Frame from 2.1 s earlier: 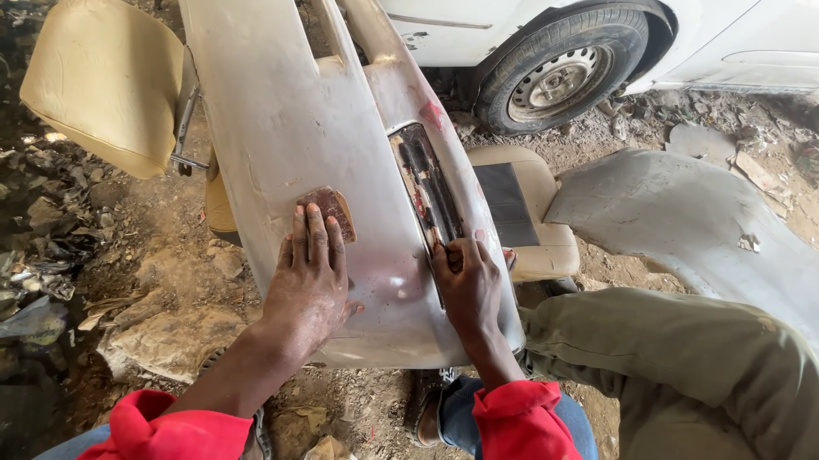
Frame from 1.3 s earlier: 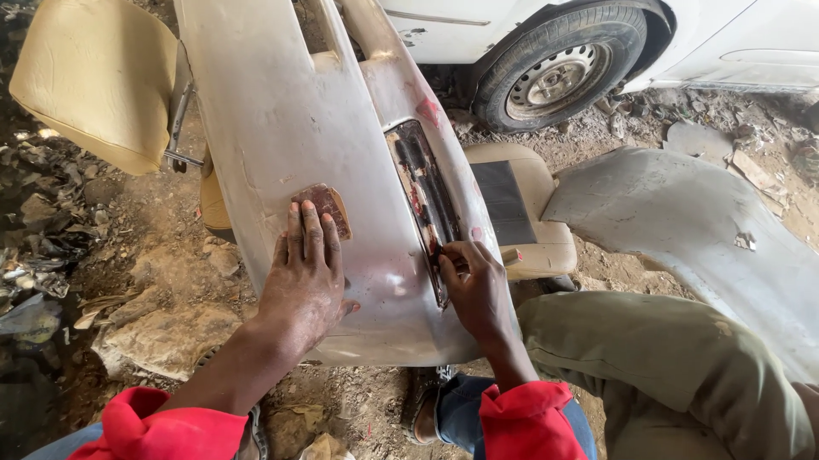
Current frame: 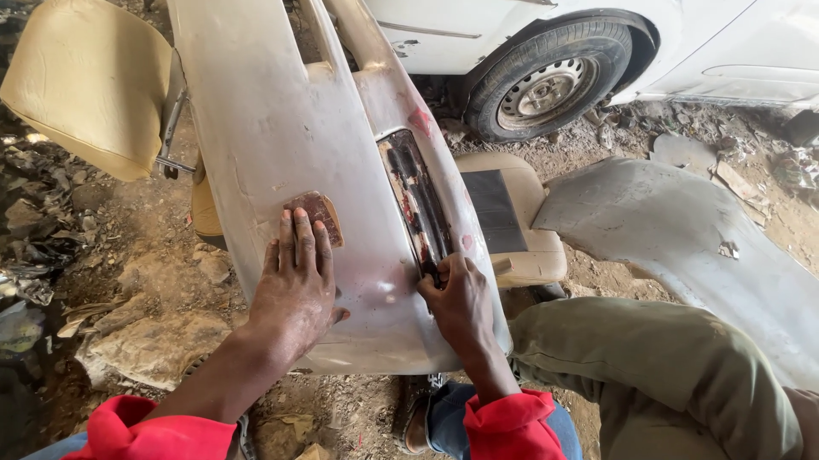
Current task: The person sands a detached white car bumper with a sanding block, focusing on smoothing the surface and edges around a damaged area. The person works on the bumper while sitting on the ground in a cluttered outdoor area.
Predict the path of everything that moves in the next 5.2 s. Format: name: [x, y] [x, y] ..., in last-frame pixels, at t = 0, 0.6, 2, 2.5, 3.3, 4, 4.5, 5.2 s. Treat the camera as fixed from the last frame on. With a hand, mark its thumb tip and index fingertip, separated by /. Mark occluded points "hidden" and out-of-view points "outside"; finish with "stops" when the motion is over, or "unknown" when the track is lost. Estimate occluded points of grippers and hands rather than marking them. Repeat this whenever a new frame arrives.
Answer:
small dark scraper blade: [430, 271] [431, 274] [431, 278] [433, 287] [432, 273] [433, 276] [461, 265] [434, 275]
right hand: [429, 278]/[441, 275] [429, 282]/[440, 272] [433, 291]/[441, 276] [435, 290]/[440, 279] [432, 284]/[440, 277] [431, 284]/[439, 282] [460, 261]/[461, 258] [432, 285]/[439, 279]

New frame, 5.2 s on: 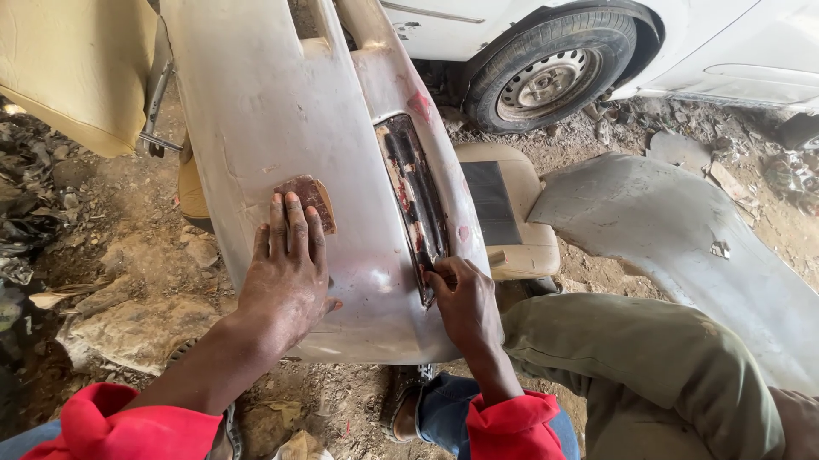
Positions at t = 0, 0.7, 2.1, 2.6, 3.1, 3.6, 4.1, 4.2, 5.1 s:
small dark scraper blade: [429, 267] [427, 258] [425, 240] [415, 221] [415, 219] [415, 211] [411, 202] [410, 201] [415, 211]
right hand: [427, 277]/[433, 271] [430, 262]/[434, 258] [430, 249]/[434, 248] [422, 228]/[424, 218] [421, 220]/[423, 218] [417, 216]/[421, 213] [413, 205]/[421, 205] [413, 205]/[420, 205] [428, 212]/[419, 207]

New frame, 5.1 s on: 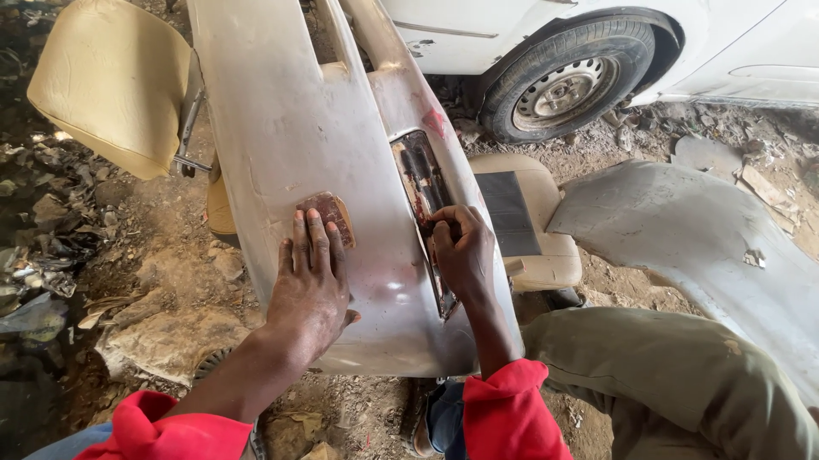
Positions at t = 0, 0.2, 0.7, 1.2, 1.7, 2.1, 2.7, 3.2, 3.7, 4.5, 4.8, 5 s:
small dark scraper blade: [429, 224] [427, 224] [423, 216] [430, 227] [452, 248] [438, 258] [436, 254] [438, 254] [456, 260] [441, 275] stops
right hand: [442, 224]/[433, 220] [435, 230]/[434, 221] [425, 221]/[435, 224] [443, 216]/[443, 228] [461, 244]/[451, 238] [439, 260]/[447, 259] [436, 257]/[446, 260] [440, 258]/[447, 264] [459, 263]/[454, 258] [443, 280]/[447, 277] [449, 277]/[450, 268] [442, 285]/[449, 276]

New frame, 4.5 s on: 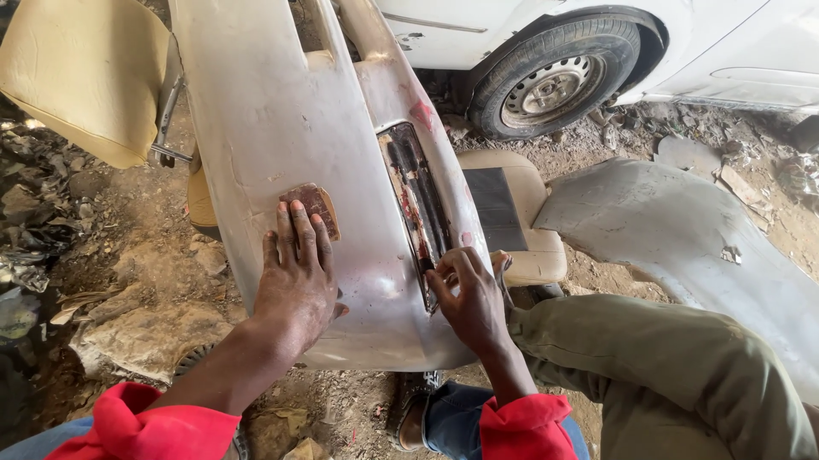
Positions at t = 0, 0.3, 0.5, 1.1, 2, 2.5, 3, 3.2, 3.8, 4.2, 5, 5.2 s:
small dark scraper blade: [429, 268] [428, 264] [428, 270] [430, 277] [444, 285] [445, 287] [442, 297] [442, 296] [447, 296] [440, 297] stops
right hand: [431, 274]/[435, 270] [437, 270]/[438, 261] [429, 278]/[437, 269] [429, 283]/[435, 271] [451, 276]/[446, 266] [456, 282]/[447, 279] [450, 302]/[441, 302] [451, 303]/[439, 299] [459, 300]/[446, 297] [454, 297]/[439, 294] [451, 289]/[436, 289] [450, 289]/[435, 287]

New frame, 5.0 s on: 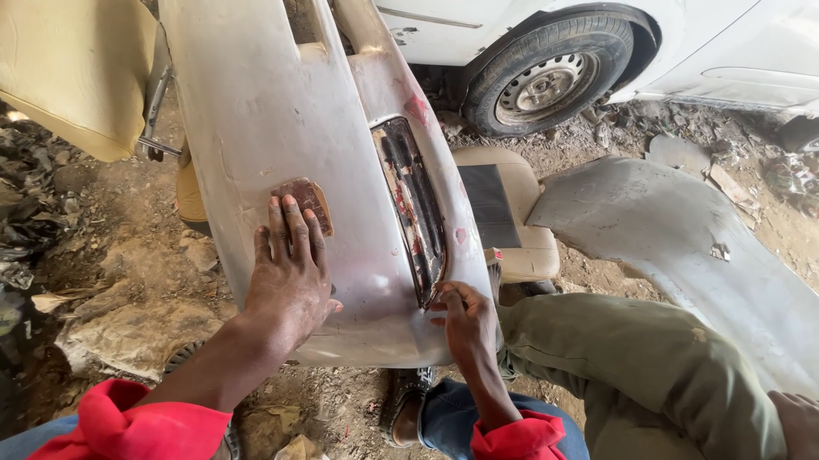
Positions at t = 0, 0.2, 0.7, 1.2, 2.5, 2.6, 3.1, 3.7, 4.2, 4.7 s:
small dark scraper blade: [436, 289] [435, 288] [433, 291] [433, 291] [424, 281] [425, 281] [426, 280] [423, 268] [419, 260] [419, 257]
right hand: [447, 285]/[432, 286] [446, 285]/[430, 284] [446, 284]/[428, 289] [444, 289]/[429, 290] [425, 287]/[433, 278] [425, 286]/[433, 279] [426, 286]/[433, 281] [430, 278]/[431, 267] [422, 266]/[419, 255] [422, 261]/[418, 256]

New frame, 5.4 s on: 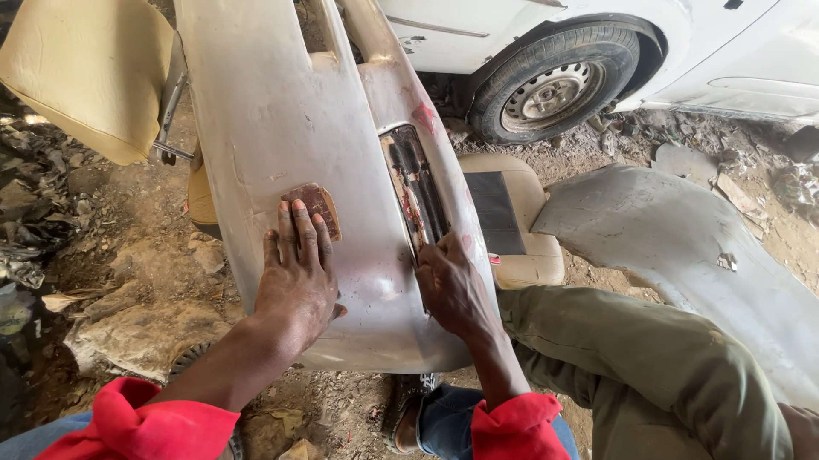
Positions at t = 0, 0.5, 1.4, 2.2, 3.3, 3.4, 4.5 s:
right hand: [425, 266]/[424, 270] [438, 274]/[427, 268] [412, 273]/[416, 283] [440, 276]/[436, 267] [435, 285]/[432, 279] [441, 281]/[440, 275] [428, 280]/[436, 280]

